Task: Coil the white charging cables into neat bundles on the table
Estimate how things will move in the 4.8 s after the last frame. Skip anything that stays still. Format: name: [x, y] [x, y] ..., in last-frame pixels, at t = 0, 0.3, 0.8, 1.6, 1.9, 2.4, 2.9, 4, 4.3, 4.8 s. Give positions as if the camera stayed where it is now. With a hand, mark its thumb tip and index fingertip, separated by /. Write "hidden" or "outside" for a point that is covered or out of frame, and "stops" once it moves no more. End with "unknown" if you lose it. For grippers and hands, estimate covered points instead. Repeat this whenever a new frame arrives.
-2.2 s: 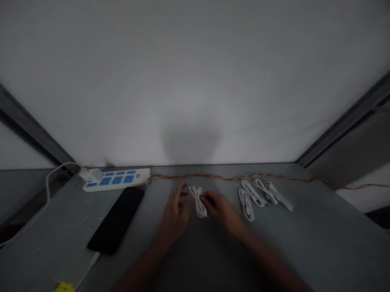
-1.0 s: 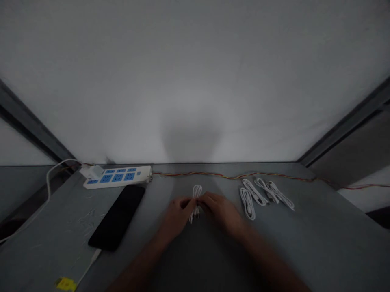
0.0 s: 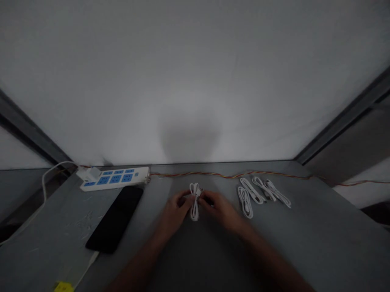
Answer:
white charging cable: [195, 200] [199, 200] [246, 194] [260, 201] stops
white charging cable: [278, 193] [278, 193] [278, 193] [277, 189] [228, 174] [188, 196] [191, 201] [180, 197] [177, 196] [175, 193]
left hand: [194, 195]/[194, 191] [197, 199]/[198, 191] [200, 207]/[204, 205] [200, 210]/[205, 207] [200, 201]/[203, 200] [188, 189]/[193, 191] [191, 193]/[196, 191] unknown
right hand: [197, 199]/[196, 204] [197, 196]/[198, 201] [235, 192]/[239, 195] [274, 188]/[274, 192] [227, 177]/[227, 170] [197, 196]/[192, 190] [196, 200]/[192, 200] [199, 196]/[197, 198] [199, 196]/[197, 197] [195, 202]/[195, 202]

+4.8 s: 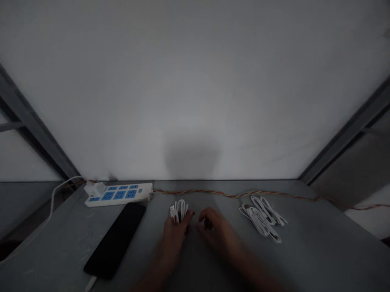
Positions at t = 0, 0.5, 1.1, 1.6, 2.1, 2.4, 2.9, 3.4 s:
white charging cable: [180, 213] [181, 212] [175, 209] [179, 206] [182, 205] [179, 205] [181, 212] [179, 211]
small clear cable tie: hidden [196, 214] [196, 216] [197, 219] [208, 205] [215, 198] [219, 196] hidden
left hand: [193, 209]/[191, 220] [193, 208]/[189, 214] [189, 212]/[186, 212] [190, 213]/[185, 215] [189, 208]/[189, 218] [184, 208]/[184, 214] [178, 216]/[179, 204] [176, 213]/[178, 202]
right hand: [198, 223]/[199, 222] [200, 211]/[201, 223] [200, 213]/[202, 223] [202, 216]/[202, 223] [211, 205]/[209, 209] [220, 199]/[220, 201] [223, 199]/[221, 200] [233, 194]/[232, 195]

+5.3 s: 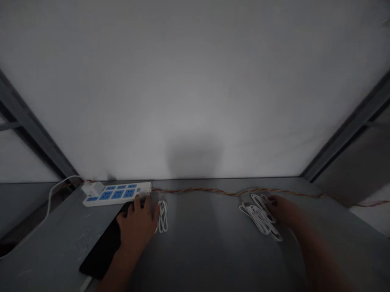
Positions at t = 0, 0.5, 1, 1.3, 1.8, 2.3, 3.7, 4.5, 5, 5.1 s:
white charging cable: [271, 207] [272, 207] [250, 190] [218, 207] [217, 210] [218, 211] [201, 233] [200, 239] [196, 228] [196, 228]
left hand: [155, 205]/[148, 196] [162, 204]/[156, 194] [188, 224]/[191, 214] [178, 216]/[179, 206] [163, 214]/[158, 203] [179, 217]/[177, 203] [201, 226]/[205, 221] [201, 231]/[207, 229] [196, 220]/[199, 215] [196, 220]/[199, 214]
right hand: [266, 200]/[266, 200] [268, 201]/[267, 198] [248, 189]/[246, 182] [220, 207]/[213, 199] [218, 210]/[211, 201] [216, 210]/[210, 203] [202, 223]/[198, 221] [205, 228]/[206, 228] [202, 221]/[205, 225] [202, 221]/[204, 225]

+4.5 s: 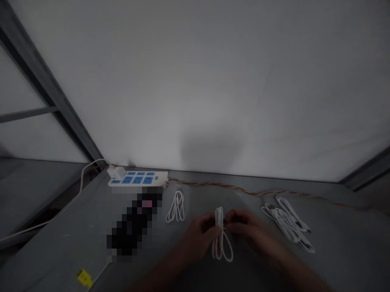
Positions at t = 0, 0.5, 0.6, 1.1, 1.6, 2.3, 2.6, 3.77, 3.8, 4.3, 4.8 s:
white charging cable: [221, 234] [217, 222] [217, 223] [216, 226] [214, 224] [210, 229] [203, 225] [200, 217] [200, 215] [200, 208] [187, 207]
small clear cable tie: hidden hidden hidden hidden [223, 219] [222, 221] [220, 219] [225, 208] [227, 206] [239, 193] hidden
left hand: [222, 227]/[229, 226] [217, 215]/[219, 210] [217, 215]/[219, 209] [221, 218]/[224, 220] [220, 218]/[218, 214] [220, 224]/[214, 223] [217, 214]/[214, 214] [208, 210]/[203, 199] [208, 212]/[201, 197] [200, 218]/[207, 203] [195, 210]/[198, 200]
right hand: [226, 224]/[227, 224] [223, 217]/[225, 221] [223, 217]/[224, 221] [226, 214]/[225, 218] [227, 215]/[225, 218] [226, 217]/[226, 220] [227, 214]/[227, 217] [233, 206]/[232, 210] [235, 205]/[234, 208] [247, 197]/[247, 197] [283, 200]/[282, 201]

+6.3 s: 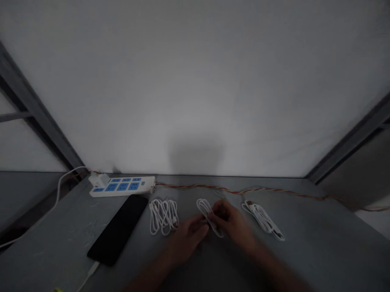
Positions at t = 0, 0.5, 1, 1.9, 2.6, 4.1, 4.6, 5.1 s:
white charging cable: [269, 221] [269, 221] [269, 221] [269, 221] [269, 221] [268, 222] [269, 202] [212, 221]
white charging cable: [210, 217] [203, 219] [200, 225] [201, 222] [195, 217] [178, 211] stops
left hand: [208, 225]/[210, 216] [203, 215]/[208, 219] [210, 233]/[212, 226] [207, 228]/[210, 229] [202, 219]/[204, 216] [185, 215]/[187, 208] [194, 220]/[199, 216] [213, 243]/[209, 213]
right hand: [208, 212]/[211, 212] [207, 218]/[203, 212] [205, 225]/[198, 221] [207, 227]/[206, 228] [211, 214]/[210, 221] [256, 205]/[256, 209] [262, 189]/[257, 187] [213, 203]/[212, 203]

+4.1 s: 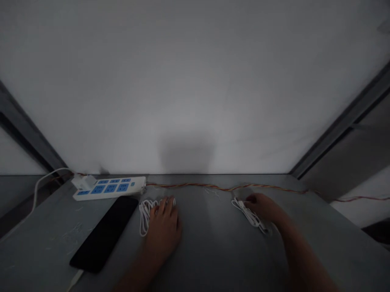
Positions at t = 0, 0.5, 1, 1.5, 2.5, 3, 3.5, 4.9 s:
white charging cable: [256, 217] [257, 198] [203, 219] [193, 217] [191, 224] [188, 217] [184, 215] [180, 210]
white charging cable: [246, 213] [246, 213] [246, 213] [246, 213] [246, 213] [246, 213] [246, 213] [237, 192]
left hand: [177, 214]/[179, 208] [185, 219]/[191, 215] [204, 241]/[201, 211] [197, 227]/[200, 216] [195, 220]/[197, 223] [193, 216]/[194, 220] [190, 213]/[193, 217] [193, 221]/[194, 206]
right hand: [246, 202]/[245, 205] [251, 186]/[246, 184] [204, 201]/[203, 201] [200, 212]/[199, 214] [199, 228]/[198, 231] [200, 216]/[199, 221] [200, 208]/[202, 214] [237, 197]/[235, 193]

